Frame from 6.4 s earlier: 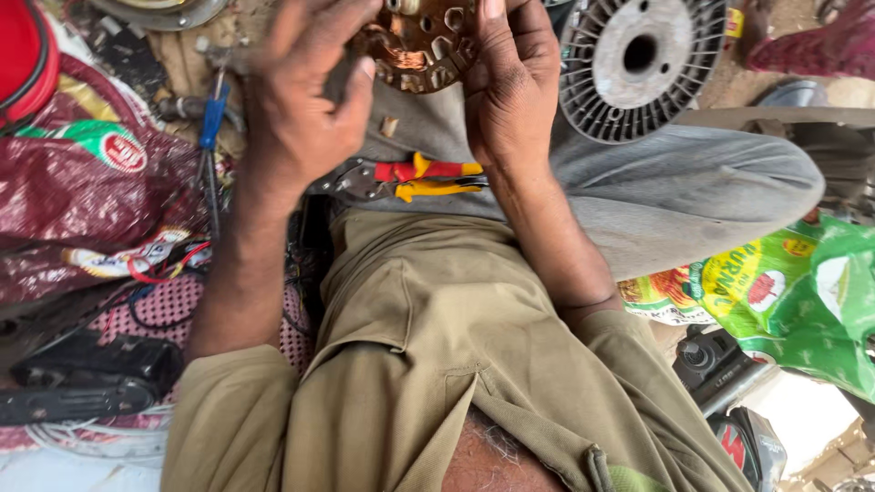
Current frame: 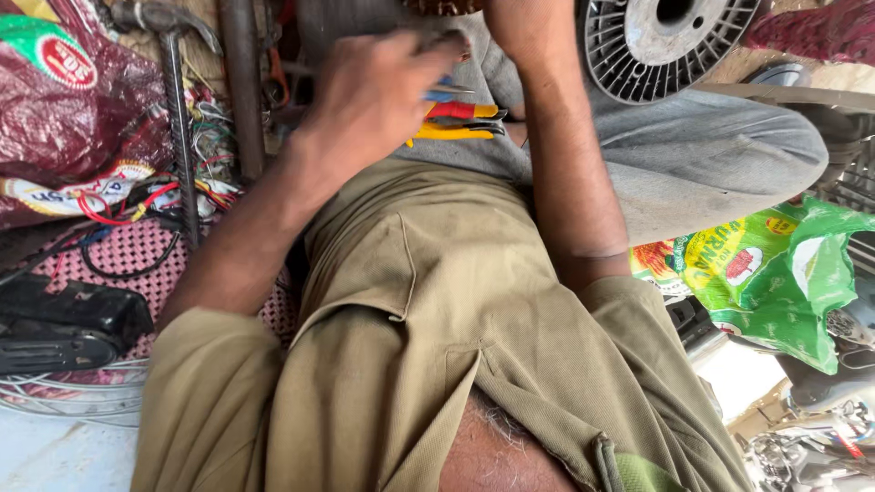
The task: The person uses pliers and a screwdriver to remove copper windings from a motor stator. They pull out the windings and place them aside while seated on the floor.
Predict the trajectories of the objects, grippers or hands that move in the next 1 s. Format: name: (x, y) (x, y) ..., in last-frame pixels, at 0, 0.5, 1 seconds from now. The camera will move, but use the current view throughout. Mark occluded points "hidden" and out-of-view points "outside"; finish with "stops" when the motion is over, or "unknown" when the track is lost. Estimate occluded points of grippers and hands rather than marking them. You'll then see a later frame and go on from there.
blue-handled screwdriver: (437, 93) outside outside

